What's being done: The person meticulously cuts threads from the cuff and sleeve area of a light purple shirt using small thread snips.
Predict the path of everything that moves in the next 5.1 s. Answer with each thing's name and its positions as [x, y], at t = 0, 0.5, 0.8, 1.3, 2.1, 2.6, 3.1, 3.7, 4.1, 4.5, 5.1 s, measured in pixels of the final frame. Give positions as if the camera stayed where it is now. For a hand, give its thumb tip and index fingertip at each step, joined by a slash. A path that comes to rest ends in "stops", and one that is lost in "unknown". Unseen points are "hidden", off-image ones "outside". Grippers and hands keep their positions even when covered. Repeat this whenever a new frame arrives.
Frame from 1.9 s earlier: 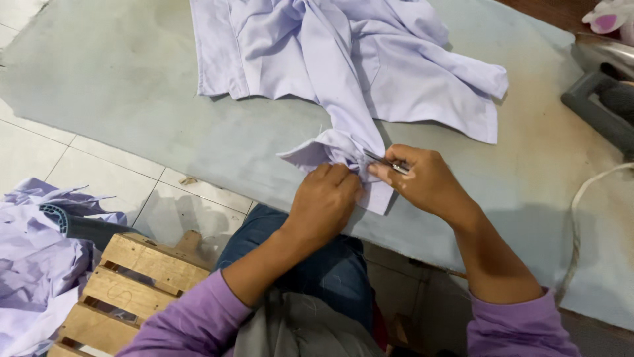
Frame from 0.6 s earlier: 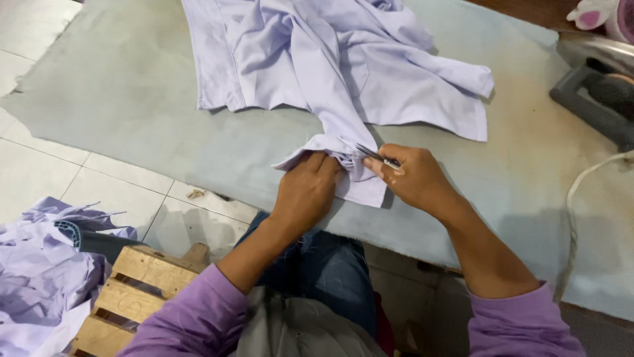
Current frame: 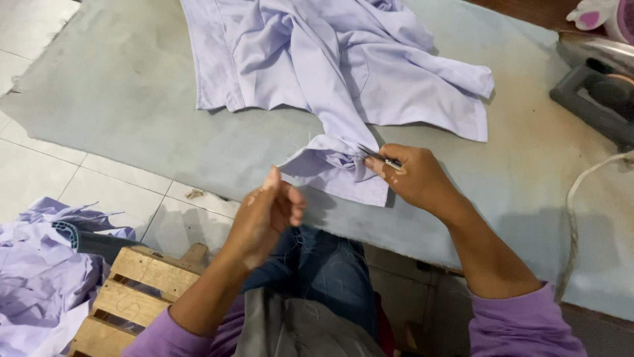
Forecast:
light purple shirt: [322, 69] [324, 46] [325, 31] [305, 35] [305, 24] [305, 28] [303, 27] [303, 33] [301, 24] stops
small black thread snips: [380, 157] [408, 138] [445, 113] [448, 82] [435, 107] [422, 123] [439, 103] [433, 105] [465, 96] [473, 110] [458, 114]
left hand: [273, 176]/[301, 206] [257, 38]/[254, 25] [421, 69]/[415, 90] [402, 86]/[404, 105] [405, 95]/[406, 101] [393, 87]/[392, 100] [390, 82]/[392, 92] [383, 92]/[388, 98] [403, 98]/[407, 97] [399, 95]/[404, 86] [406, 98]/[404, 80]
right hand: [372, 166]/[382, 177] [391, 142]/[396, 125] [431, 113]/[425, 108] [424, 86]/[424, 89] [416, 106]/[425, 93] [399, 123]/[403, 128] [428, 108]/[436, 107] [423, 114]/[428, 112] [441, 101]/[451, 92] [444, 125]/[439, 135] [437, 119]/[434, 125]

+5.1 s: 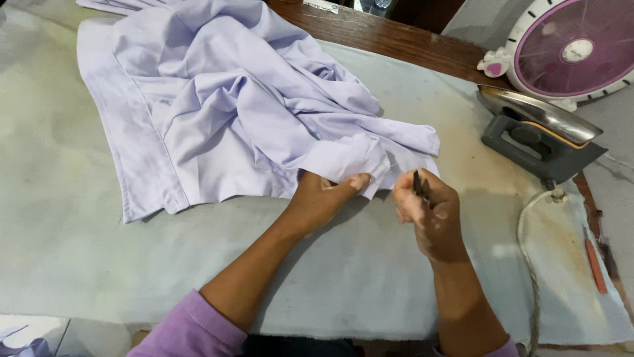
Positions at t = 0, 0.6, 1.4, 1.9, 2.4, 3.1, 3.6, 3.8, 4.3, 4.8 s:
small black thread snips: [420, 188] [403, 175] [400, 182] [429, 178] [409, 188] [416, 174] [402, 172] [396, 175] [400, 176] [413, 185]
left hand: [370, 182]/[362, 157] [373, 178]/[363, 161] [376, 182]/[371, 166] [380, 197]/[372, 176] [375, 177]/[376, 180] [365, 185]/[358, 204] [357, 169]/[356, 174] [362, 173]/[356, 184] [365, 175]/[362, 184] [368, 188]/[361, 199]
right hand: [401, 194]/[399, 199] [398, 183]/[396, 182] [393, 189]/[395, 189] [402, 182]/[402, 186] [389, 186]/[399, 177] [393, 191]/[393, 193] [391, 182]/[402, 175] [384, 187]/[399, 177] [389, 186]/[402, 177] [382, 193]/[399, 174]

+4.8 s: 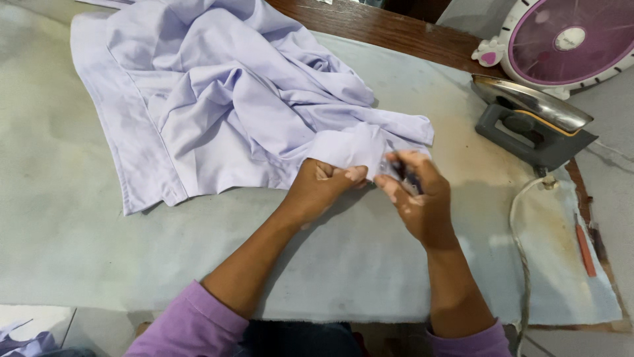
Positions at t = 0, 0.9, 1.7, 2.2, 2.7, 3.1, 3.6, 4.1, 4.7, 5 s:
small black thread snips: [406, 174] [400, 165] [407, 167] [400, 172] [421, 165] [409, 166] [392, 171] [405, 168] [421, 197] [421, 192]
left hand: [362, 177]/[356, 188] [375, 174]/[366, 177] [375, 185]/[367, 170] [384, 184]/[366, 194] [369, 182]/[369, 173] [355, 178]/[363, 167] [357, 180]/[367, 167] [357, 182]/[363, 167] [362, 182]/[368, 166] [367, 186]/[370, 164]
right hand: [376, 181]/[392, 163] [383, 175]/[387, 179] [386, 178]/[386, 177] [381, 177]/[384, 179] [395, 189]/[395, 186] [410, 177]/[393, 174] [381, 181]/[388, 170] [393, 176]/[393, 171] [395, 212]/[396, 211] [395, 200]/[401, 204]

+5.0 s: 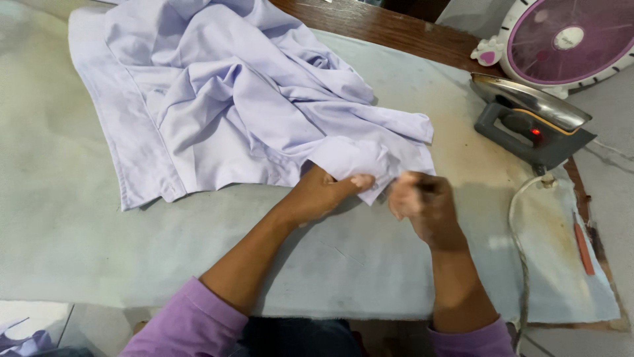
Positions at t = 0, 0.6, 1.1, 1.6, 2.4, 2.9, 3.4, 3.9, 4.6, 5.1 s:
light purple shirt: [240, 99] [239, 100] [236, 99] [237, 100] [238, 101] [241, 97] [249, 114] [285, 134] stops
small black thread snips: [422, 190] [405, 197] [396, 215] [392, 179] [392, 187] [412, 191] [393, 301] [422, 226] stops
left hand: [368, 183]/[370, 162] [361, 164]/[359, 144] [365, 175]/[358, 152] [361, 169]/[357, 149] [356, 180]/[357, 172] [362, 194]/[351, 211] [354, 212]/[349, 208] [365, 272]/[362, 243] [272, 233]/[275, 209] [369, 287]/[393, 239]
right hand: [396, 198]/[401, 202] [374, 198]/[376, 204] [367, 227]/[367, 227] [381, 193]/[388, 180] [376, 192]/[377, 185] [388, 188]/[385, 195] [369, 303]/[355, 302] [405, 228]/[397, 231] [410, 227]/[401, 230] [405, 226]/[397, 228]

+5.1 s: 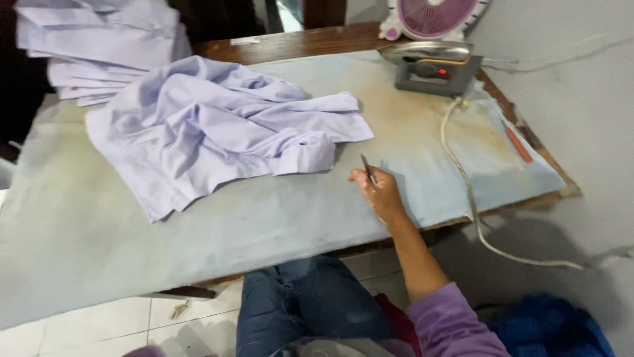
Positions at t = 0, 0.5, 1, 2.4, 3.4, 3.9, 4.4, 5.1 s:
light purple shirt: [213, 129] [213, 129] [218, 136] [229, 178] [227, 176] [213, 172] [212, 171] [217, 168]
small black thread snips: [369, 171] [370, 174] [377, 175] [332, 243] [295, 255] [273, 243] [285, 254] [284, 301]
left hand: [290, 197]/[284, 160] [297, 213]/[292, 176] [289, 192]/[297, 178] [264, 291]/[273, 285] [255, 285]/[263, 281] [241, 282]/[237, 279] [265, 273]/[262, 262] [245, 268]/[255, 263]
right hand: [356, 179]/[353, 184] [357, 181]/[354, 188] [365, 179]/[356, 182] [315, 250]/[320, 274] [281, 265]/[270, 250] [257, 252]/[257, 254] [262, 257]/[259, 253] [274, 330]/[266, 309]

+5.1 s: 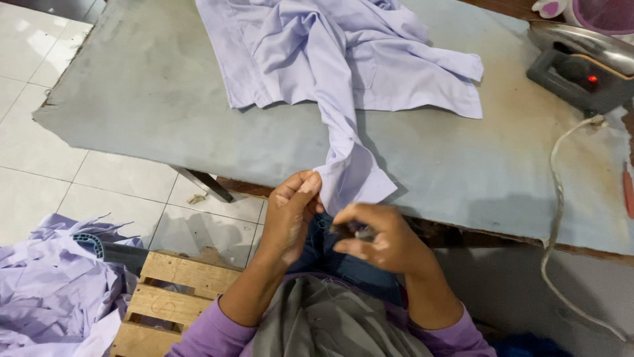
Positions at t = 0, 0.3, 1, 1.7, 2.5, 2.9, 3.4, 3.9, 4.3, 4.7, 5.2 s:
light purple shirt: [332, 67] [330, 69] [331, 69] [326, 70] [321, 71] [322, 72] [321, 74] [321, 76] [318, 74] [321, 73] [324, 74]
small black thread snips: [354, 230] [364, 185] [363, 192] [365, 190] [345, 199] [337, 192] [342, 202] [379, 236] [351, 194] [348, 240] [344, 175]
left hand: [319, 182]/[327, 182] [316, 185]/[326, 184] [325, 189]/[333, 188] [313, 191]/[321, 190] [304, 189]/[312, 191] [313, 194]/[322, 196] [309, 195]/[317, 191] [304, 196]/[311, 192] [310, 196]/[316, 193] [285, 188]/[295, 188] [302, 189]/[300, 189]
right hand: [335, 251]/[332, 230] [353, 194]/[360, 183] [355, 194]/[355, 190] [342, 202]/[343, 206] [334, 209]/[334, 201] [331, 198]/[334, 193] [316, 203]/[319, 203] [351, 251]/[360, 261] [329, 195]/[327, 203] [330, 270]/[325, 255] [324, 182]/[324, 162]

